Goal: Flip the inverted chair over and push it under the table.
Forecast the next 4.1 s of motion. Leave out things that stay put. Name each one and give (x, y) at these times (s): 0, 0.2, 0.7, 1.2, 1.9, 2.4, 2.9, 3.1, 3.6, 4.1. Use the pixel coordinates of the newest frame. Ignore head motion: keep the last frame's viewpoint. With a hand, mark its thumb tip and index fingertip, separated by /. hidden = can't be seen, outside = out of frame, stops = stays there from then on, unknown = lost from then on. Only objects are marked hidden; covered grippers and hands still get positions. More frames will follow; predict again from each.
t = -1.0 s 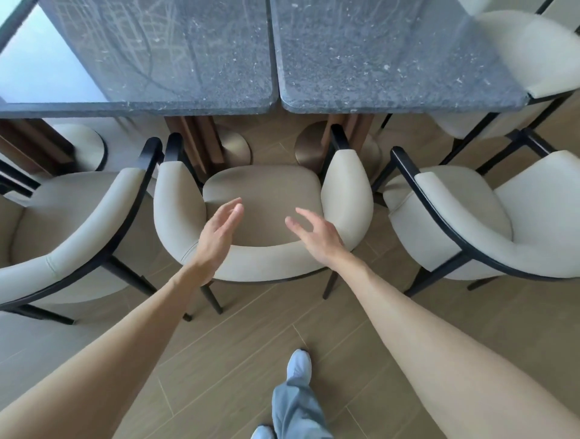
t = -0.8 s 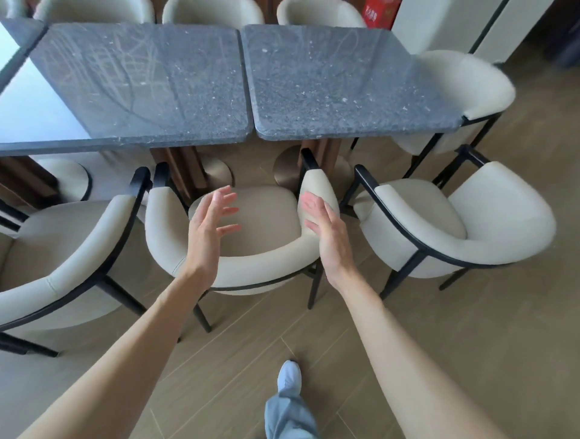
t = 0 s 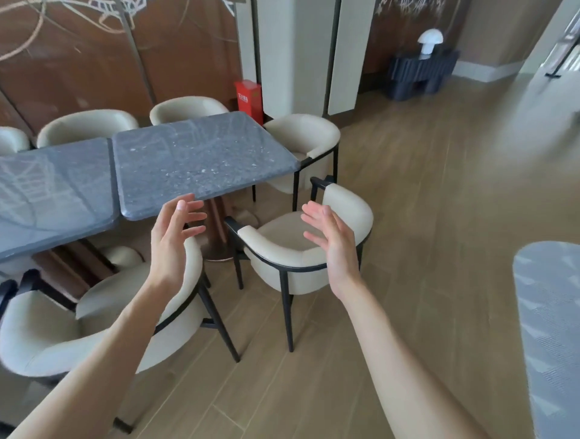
cream armchair with black frame: (299, 243) (299, 243) (299, 243) (299, 243) (308, 240) (299, 240) (278, 239) (277, 238) (275, 241) (275, 235)
left hand: (184, 204)/(197, 198) (259, 200)/(263, 195) (302, 178)/(302, 180) (319, 204)/(309, 209) (332, 264)/(318, 251) (316, 264)/(305, 256) (292, 264)/(281, 250) (291, 265)/(282, 250) (289, 271)/(281, 255) (293, 262)/(285, 246)
right hand: (324, 208)/(306, 204) (371, 193)/(351, 193) (378, 162)/(367, 168) (346, 197)/(342, 197) (356, 252)/(337, 238) (343, 255)/(324, 241) (316, 251)/(299, 237) (316, 251)/(300, 237) (316, 256)/(303, 242) (318, 246)/(302, 234)

